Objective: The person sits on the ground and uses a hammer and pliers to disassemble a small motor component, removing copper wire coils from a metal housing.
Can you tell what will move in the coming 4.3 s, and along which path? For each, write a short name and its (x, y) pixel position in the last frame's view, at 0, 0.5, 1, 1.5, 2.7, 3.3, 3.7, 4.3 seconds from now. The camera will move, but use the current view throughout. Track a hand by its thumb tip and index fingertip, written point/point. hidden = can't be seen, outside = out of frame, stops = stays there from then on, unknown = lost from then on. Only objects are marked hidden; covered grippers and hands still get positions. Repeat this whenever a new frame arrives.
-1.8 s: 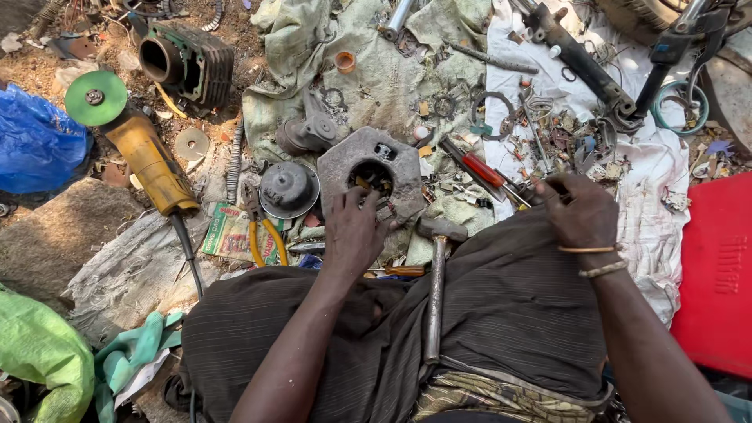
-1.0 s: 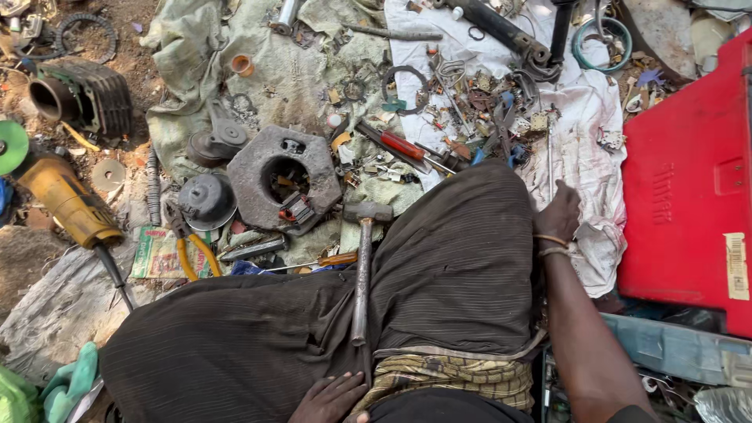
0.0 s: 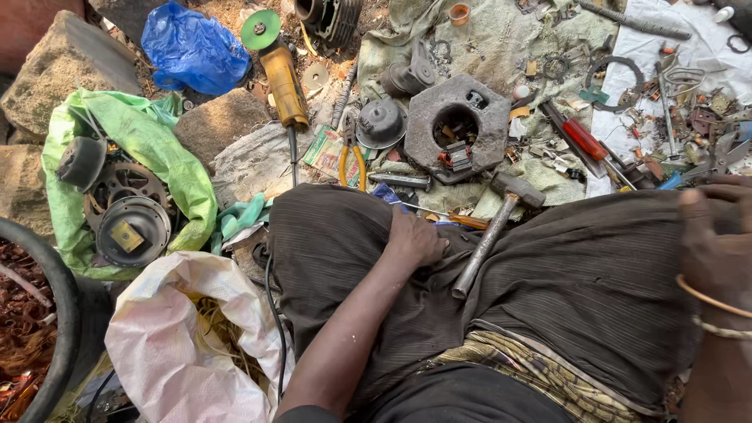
yellow-handled pliers: (350, 153) (348, 141) (339, 128) (516, 215) (470, 222) (436, 217) (439, 223) (423, 243)
small motor stator with copper coils: (456, 159) (456, 159) (456, 159) (451, 162) (395, 164) (410, 175) (414, 180) (419, 183)
left hand: (446, 245)/(421, 239) (366, 156)/(339, 157) (330, 114)/(326, 129) (474, 176)/(461, 153) (306, 147)/(347, 137) (313, 158)/(344, 152) (326, 163)/(347, 166) (338, 160)/(355, 162)
right hand: (668, 207)/(686, 200) (458, 287)/(452, 244) (487, 196)/(488, 188) (514, 189)/(505, 185) (413, 223)/(418, 204) (378, 223)/(383, 195) (376, 226)/(389, 218) (357, 225)/(357, 237)

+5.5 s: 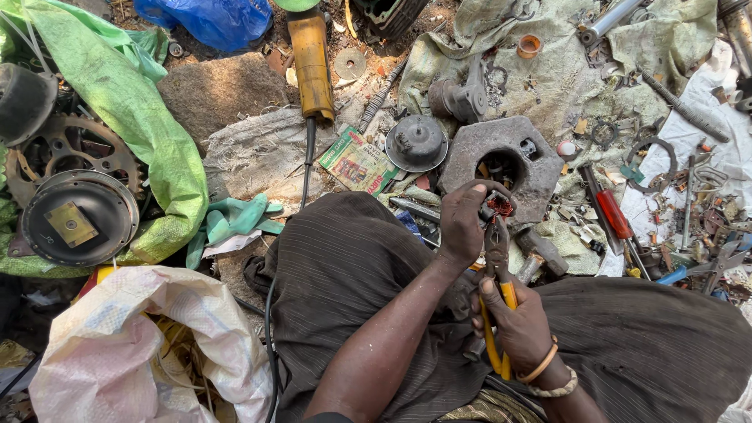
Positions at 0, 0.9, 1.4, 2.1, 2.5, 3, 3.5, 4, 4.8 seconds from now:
yellow-handled pliers: (497, 288) (534, 297) (505, 311) (512, 295) (501, 313) (503, 307) (475, 326) (485, 332) (477, 319)
small motor stator with copper coils: (496, 207) (469, 202) (487, 229) (492, 233) (483, 235) (482, 227) (458, 250) (467, 255) (452, 243)
clump of copper wire: hidden hidden hidden hidden hidden (490, 237) (459, 255) (480, 259) (453, 245)
left hand: (478, 184)/(508, 195) (447, 169)/(485, 187) (473, 182)/(510, 217) (499, 226)/(491, 201) (463, 201)/(498, 219) (463, 202)/(486, 212) (455, 209)/(482, 241) (468, 224)/(492, 253) (449, 212)/(474, 236)
right hand: (487, 280)/(475, 289) (535, 293)/(512, 274) (507, 311)/(477, 298) (505, 305)/(515, 268) (506, 309)/(480, 291) (496, 305)/(487, 290) (482, 329)/(452, 304) (488, 332)/(450, 308) (474, 319)/(452, 304)

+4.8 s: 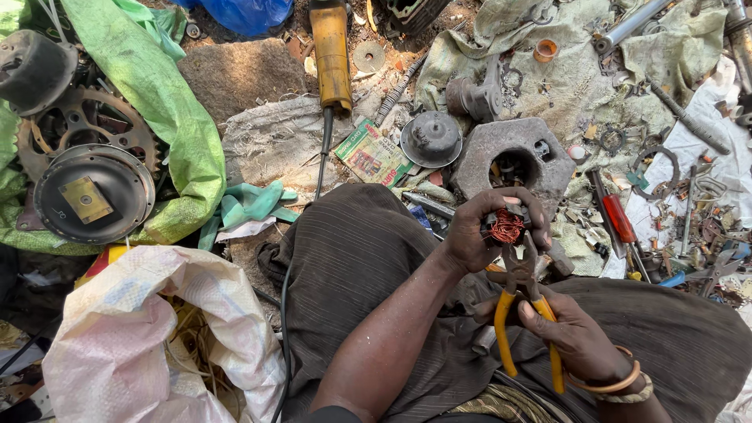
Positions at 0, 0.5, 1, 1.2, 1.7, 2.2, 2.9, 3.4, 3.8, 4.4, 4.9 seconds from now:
yellow-handled pliers: (522, 303) (561, 269) (587, 267) (570, 255) (606, 263) (593, 278) (572, 287) (542, 309) (604, 320) (553, 340) (528, 284)
small motor stator with copper coils: (505, 226) (502, 221) (525, 249) (531, 257) (520, 241) (523, 245) (525, 238) (516, 238) (527, 250) (516, 260) outside
clump of copper wire: (506, 228) (508, 214) (535, 244) (541, 245) (531, 224) (535, 234) (538, 238) (534, 234) (623, 246) (539, 238) hidden
left hand: (503, 195)/(529, 219) (474, 170)/(514, 196) (508, 192)/(533, 227) (520, 203)/(544, 251) (503, 193)/(539, 228) (503, 195)/(532, 222) (523, 219)/(527, 232) (503, 207)/(536, 222) (525, 228)/(550, 240) (550, 255)/(563, 248) outside
right hand: (522, 302)/(493, 290) (542, 267)/(572, 251) (533, 271)/(585, 238) (540, 254)/(573, 225) (587, 272)/(590, 250) (593, 303)/(584, 249) (551, 295)/(563, 273) (542, 304)/(517, 313) (609, 335)/(566, 339) (555, 344)/(512, 337) (516, 285)/(495, 278)

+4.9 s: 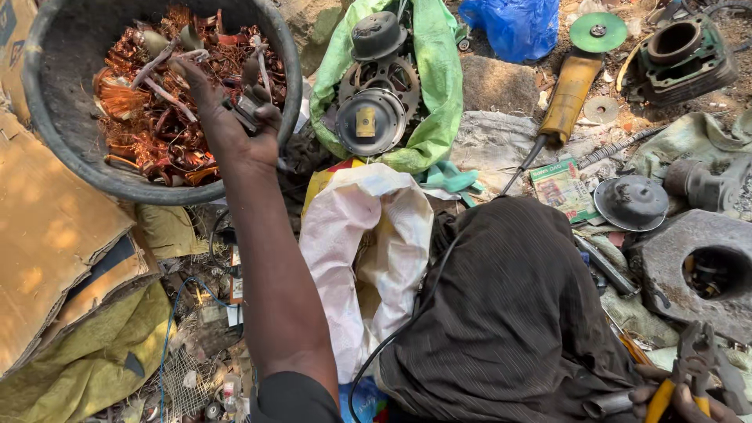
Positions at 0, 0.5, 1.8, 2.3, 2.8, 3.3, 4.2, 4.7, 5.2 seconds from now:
yellow-handled pliers: (685, 382) (718, 389) (676, 369) (692, 370) (670, 341) (712, 388) (657, 390) (662, 361) (659, 381)
small motor stator with copper coils: (249, 112) (635, 285) (705, 268) (716, 267) (692, 285) (719, 289) (561, 200) (480, 154) (402, 125)
left hand: (175, 65)/(217, 60) (611, 215)/(683, 234) (698, 215)/(744, 234) (732, 261)/(733, 272) (689, 246)/(716, 284) (722, 267)/outside (216, 19)/(204, 21) (466, 101)/(500, 120) (132, 39)/(107, 46)
right hand: (670, 373)/(642, 357) (684, 379)/(686, 364) (669, 369)/(661, 350) (671, 366)/(680, 340) (734, 354)/(668, 347) (723, 384)/(677, 391) (666, 393)/(625, 372) (665, 363)/(639, 344) (658, 380)/(631, 364)

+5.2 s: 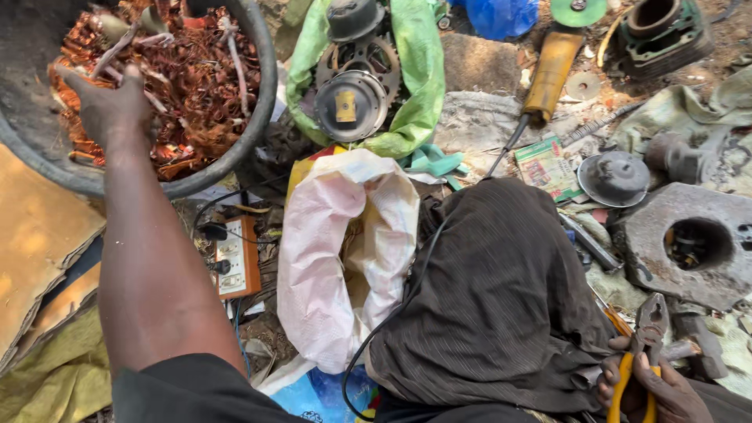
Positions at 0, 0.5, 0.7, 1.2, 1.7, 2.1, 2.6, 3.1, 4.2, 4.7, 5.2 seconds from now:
yellow-handled pliers: (642, 358) (620, 337) (626, 331) outside outside outside outside outside outside outside outside
small motor stator with copper coils: (393, 131) (317, 105) (595, 267) outside (746, 390) outside outside outside outside outside outside
left hand: (96, 43)/(69, 52) (313, 78)/(324, 79) (613, 238)/(620, 265) outside outside outside (738, 314)/(728, 304) (637, 325)/(647, 325) (472, 280)/(469, 264) (494, 273)/(517, 267) (473, 297)/(503, 295)
right hand: (640, 358)/(615, 344) (611, 333)/(597, 321) (631, 338)/(610, 309) (749, 382)/(748, 352) outside/(751, 376) outside outside outside outside outside outside

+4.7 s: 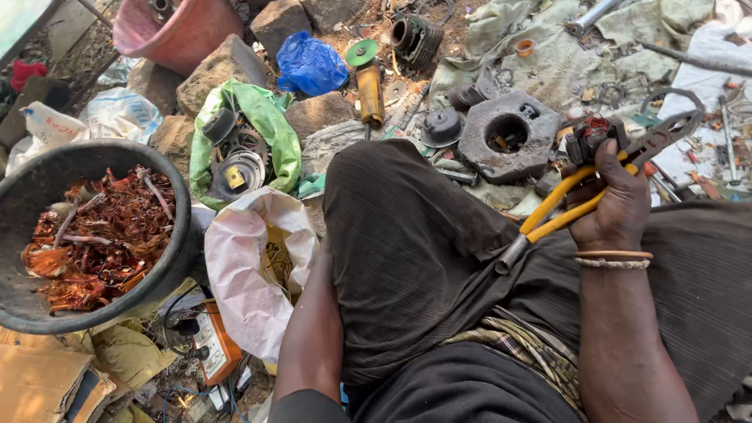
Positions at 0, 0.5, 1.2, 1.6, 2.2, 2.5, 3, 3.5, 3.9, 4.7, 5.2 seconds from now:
yellow-handled pliers: (605, 176) (594, 172) (578, 148) (549, 160) (509, 167) (479, 201) (467, 187) stops
small motor stator with copper coils: (593, 140) (578, 134) (545, 114) (521, 124) (483, 117) (447, 82) (469, 63) (462, 61) (373, 61) (353, 72) (380, 79)
orange-handled screwdriver: (501, 203) (501, 203) (501, 203) (501, 203) (501, 203) (501, 203) (501, 203) (501, 203) (501, 203) (480, 190) (575, 119)
left hand: (346, 181)/(368, 176) (347, 206)/(373, 199) (284, 167)/(293, 165) (508, 115)/(496, 78) (483, 104)/(496, 112) (435, 76)/(448, 73) (452, 58)/(474, 51) (446, 53)/(463, 57) (346, 51)/(376, 45) (338, 60)/(356, 55) (370, 65)/(390, 60)
right hand: (612, 143)/(603, 145) (591, 140)/(593, 135) (557, 114)/(564, 108) (536, 123)/(537, 117) (501, 118)/(494, 121) (469, 156)/(469, 165) (610, 105)/(618, 99) (679, 244)/(677, 252) (695, 128)/(710, 134) (490, 183)/(492, 176) (531, 117)/(539, 111)

